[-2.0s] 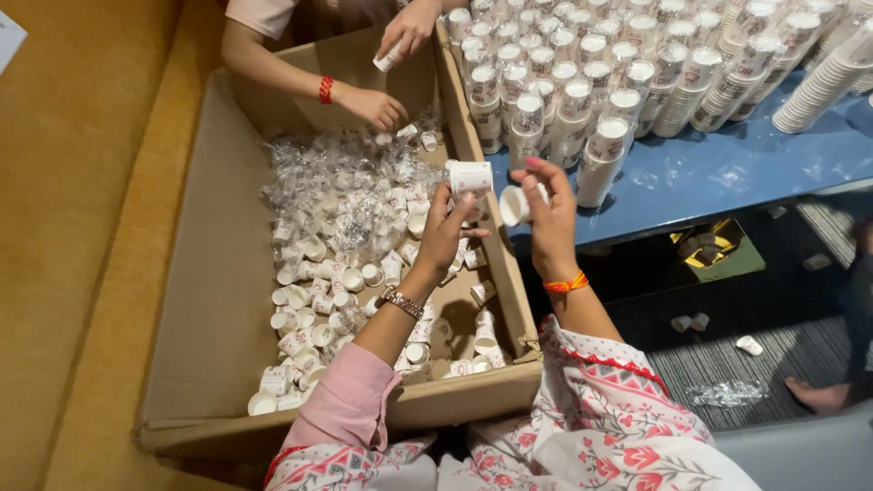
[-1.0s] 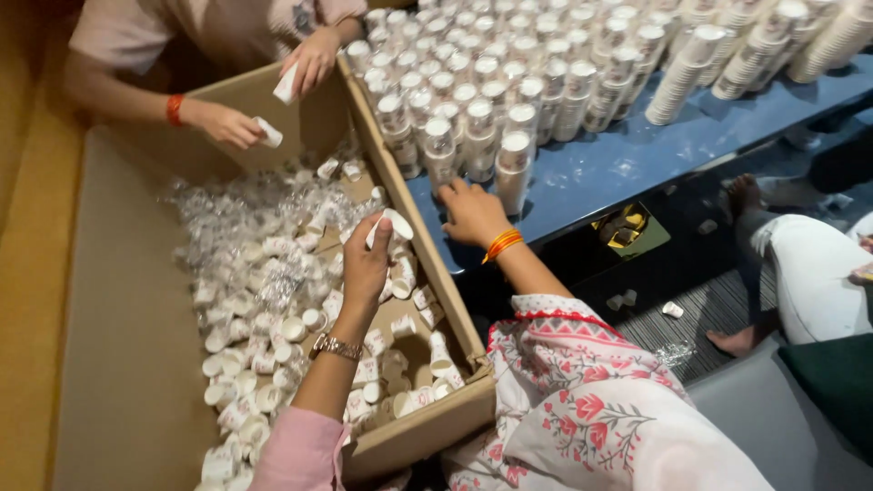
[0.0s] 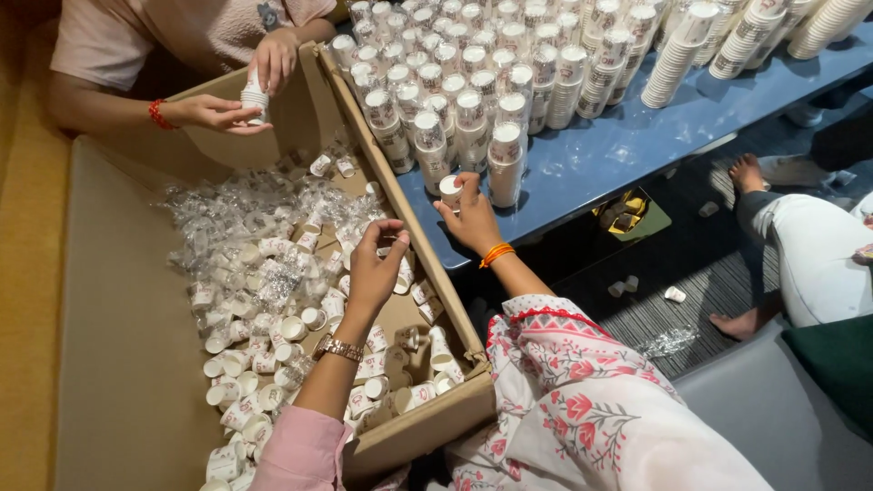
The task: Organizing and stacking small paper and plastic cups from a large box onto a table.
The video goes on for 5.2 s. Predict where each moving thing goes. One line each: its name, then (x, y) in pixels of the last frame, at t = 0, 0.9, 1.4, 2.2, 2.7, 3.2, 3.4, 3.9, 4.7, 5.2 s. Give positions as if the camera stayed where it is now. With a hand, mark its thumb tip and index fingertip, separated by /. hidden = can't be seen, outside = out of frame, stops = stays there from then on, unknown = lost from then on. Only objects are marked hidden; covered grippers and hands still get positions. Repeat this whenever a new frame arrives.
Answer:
stack of white paper cups: (452, 195) (450, 200) (443, 200) (435, 192) (437, 197) (431, 188) (440, 184) (444, 191) (425, 208) (419, 206)
small white paper cup: hidden hidden hidden hidden hidden (333, 223) (398, 193) (445, 172) hidden hidden
small white paper cup: hidden hidden hidden hidden hidden hidden hidden (403, 199) (424, 192) hidden
left hand: (405, 237)/(400, 227) (299, 315)/(276, 301) (361, 341)/(338, 313) (365, 333)/(365, 305) (379, 345)/(371, 340) (325, 199)/(329, 214) (371, 172)/(385, 170) (404, 188)/(394, 177) (375, 202)/(380, 197) (388, 271)/(382, 254)
right hand: (436, 201)/(461, 179) (435, 213)/(452, 188) (429, 213)/(446, 187) (421, 206)/(434, 182) (424, 208)/(438, 181) (416, 202)/(429, 182) (394, 213)/(405, 170) (434, 187)/(441, 160) (411, 206)/(421, 179) (404, 213)/(418, 191)

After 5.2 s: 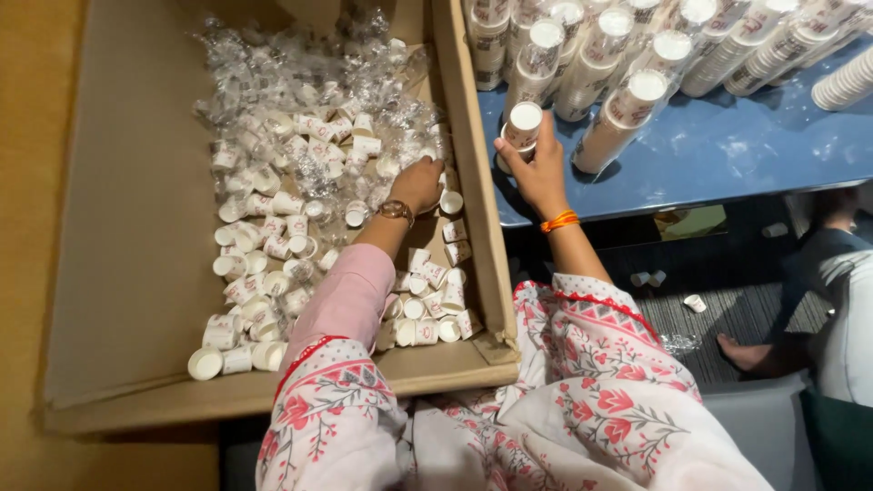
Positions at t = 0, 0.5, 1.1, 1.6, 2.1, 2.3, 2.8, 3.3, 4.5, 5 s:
stack of white paper cups: (518, 136) (521, 127) (516, 127) (527, 127) (535, 120) (539, 117) (541, 125) (556, 130) stops
small white paper cup: hidden hidden hidden (425, 92) (530, 127) (538, 105) (537, 115) hidden hidden hidden
nested white paper cups: hidden hidden hidden hidden (474, 136) (468, 141) (459, 139) (476, 172) (454, 166) (452, 157)
small white paper cup: hidden hidden hidden hidden hidden hidden hidden hidden (505, 169) (552, 106)
left hand: (439, 187)/(439, 166) (444, 194)/(443, 157) (433, 161)/(439, 154) (420, 113)/(424, 72) (483, 146)/(480, 108) (485, 141)/(476, 104) (478, 135)/(464, 98) (493, 178)/(481, 89) (459, 103)/(467, 79) (425, 83)/(469, 114)
right hand: (497, 138)/(523, 115) (497, 136)/(521, 110) (494, 140)/(522, 110) (508, 157)/(556, 117) (507, 134)/(543, 91) (518, 114)/(545, 75) (515, 129)/(539, 86) (489, 193)/(473, 150) (494, 178)/(490, 136) (516, 144)/(528, 97)

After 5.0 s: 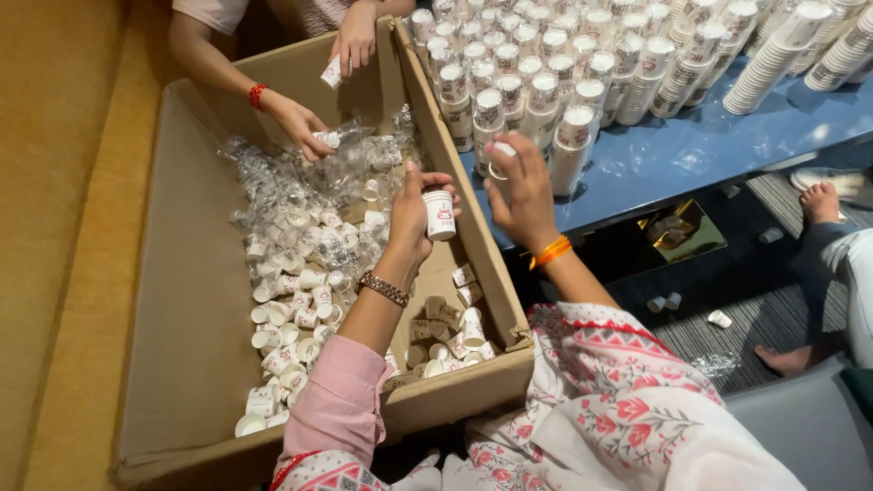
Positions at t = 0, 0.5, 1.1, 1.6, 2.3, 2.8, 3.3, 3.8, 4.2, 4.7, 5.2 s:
stack of white paper cups: (501, 166) (504, 178) (497, 165) (483, 170) (484, 172) (487, 177) (476, 198) stops
nested white paper cups: (439, 214) (509, 156) hidden hidden hidden hidden hidden hidden hidden hidden hidden
small white paper cup: hidden hidden hidden hidden hidden (386, 201) (452, 169) (458, 174) (477, 172) hidden hidden
small white paper cup: hidden hidden hidden hidden hidden hidden (450, 207) (449, 213) (451, 197) (463, 173) (489, 150)
small white paper cup: hidden hidden hidden hidden hidden (354, 203) (414, 184) stops
left hand: (408, 164)/(445, 180) (422, 175)/(460, 182) (406, 287)/(400, 276) (438, 354)/(427, 324) (436, 352)/(434, 326) (383, 211)/(376, 208) (439, 186)/(431, 173) (443, 189)/(439, 179) (437, 179)/(431, 172) (424, 176)/(426, 164) (422, 171)/(423, 171)
right hand: (484, 192)/(482, 155) (485, 167)/(505, 142) (477, 190)/(500, 171) (470, 196)/(493, 174) (471, 197)/(492, 174) (472, 199)/(497, 168) (472, 193)/(477, 152) (472, 189)/(458, 150) (479, 188)/(494, 151) (471, 194)/(475, 154) (482, 177)/(506, 145)

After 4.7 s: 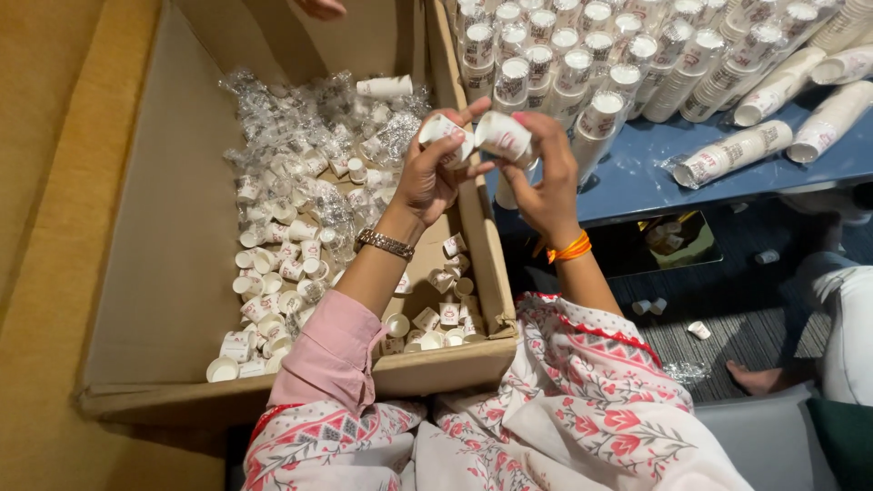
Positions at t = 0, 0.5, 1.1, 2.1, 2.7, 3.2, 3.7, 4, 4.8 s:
clear plastic sleeve: hidden hidden hidden hidden (393, 216) (538, 148) (729, 268) (748, 290) (720, 294)
small white paper cup: (503, 136) (532, 116) (540, 98) hidden hidden hidden hidden hidden hidden
left hand: (461, 132)/(464, 120) (457, 127)/(457, 127) (450, 127)/(450, 127) (403, 231)/(399, 211) (384, 214)/(381, 212) (496, 206)/(488, 181) (636, 278)/(634, 264) (654, 278)/(646, 252) (636, 271)/(631, 271)
right hand: (507, 161)/(522, 116) (518, 144)/(551, 113) (514, 123)/(539, 88) (424, 235)/(426, 219) (416, 235)/(416, 218) (591, 206)/(581, 157) (809, 283)/(849, 243) (842, 323)/(871, 289) (805, 328)/(828, 320)

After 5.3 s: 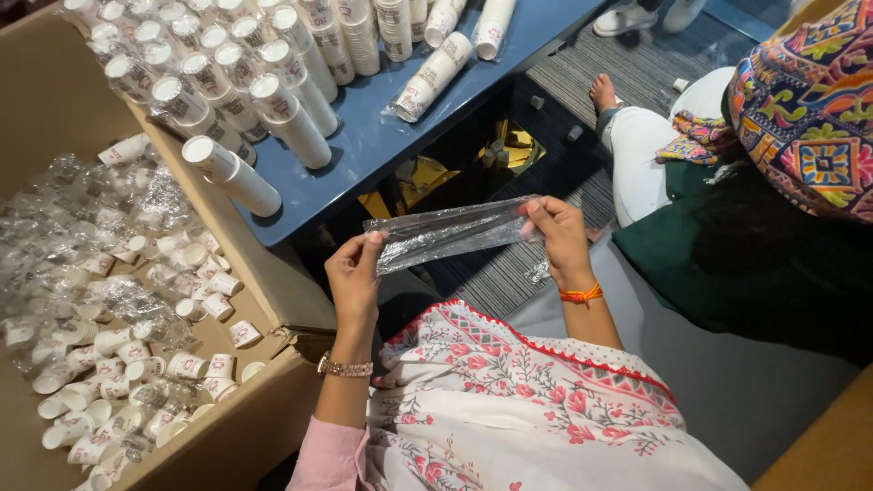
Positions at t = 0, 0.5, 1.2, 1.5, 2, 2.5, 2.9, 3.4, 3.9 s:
stack of white paper cups: (233, 176) (233, 176) (233, 176) (233, 176) (233, 176) (299, 202) (335, 176) (348, 252) (422, 319)
clear plastic sleeve: (453, 232) (406, 225) (373, 218) (381, 231) (241, 141) (305, 184) (364, 156) (372, 263) (436, 322)
left hand: (378, 234)/(388, 236) (271, 248)/(274, 236) (270, 237)/(270, 237) (271, 235)/(269, 240) (227, 195)/(226, 195) (280, 219)/(282, 224) (274, 203)/(285, 198) (311, 210)/(310, 208) (383, 246)/(381, 245)
right hand: (529, 204)/(521, 211) (445, 180)/(437, 187) (292, 241)/(291, 246) (288, 238)/(290, 235) (264, 182)/(254, 173) (331, 217)/(328, 214) (338, 192)/(333, 182) (349, 207)/(353, 194) (405, 255)/(402, 246)

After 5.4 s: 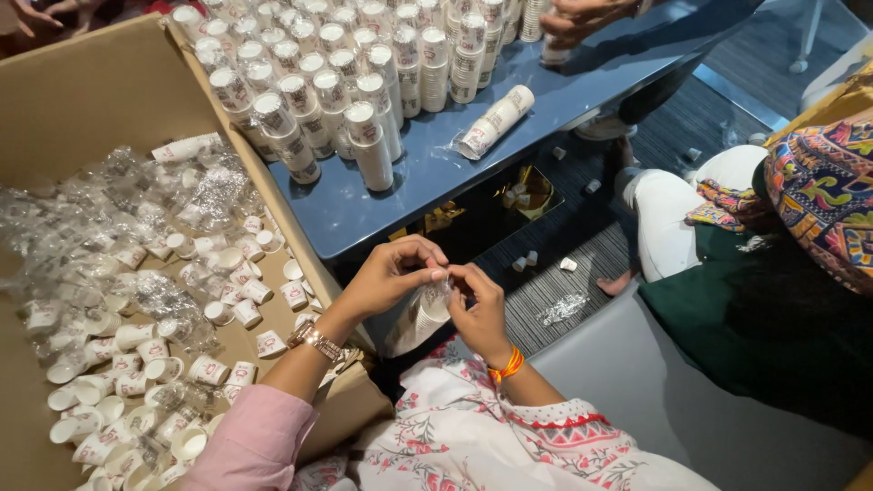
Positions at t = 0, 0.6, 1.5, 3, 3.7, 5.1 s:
stack of white paper cups: (417, 322) (431, 310) (431, 317) (480, 114) (439, 103) (440, 99)
clear plastic sleeve: (420, 316) (435, 306) (432, 316) (481, 114) (439, 104) (440, 99)
left hand: (440, 273)/(436, 272) (447, 285)/(449, 263) (431, 246)/(432, 260) (417, 261)/(413, 250) (423, 263)/(418, 249) (244, 354)/(228, 331)
right hand: (452, 288)/(445, 270) (467, 278)/(462, 266) (440, 305)/(436, 273) (464, 130)/(487, 98) (411, 163)/(463, 109) (296, 297)/(296, 278)

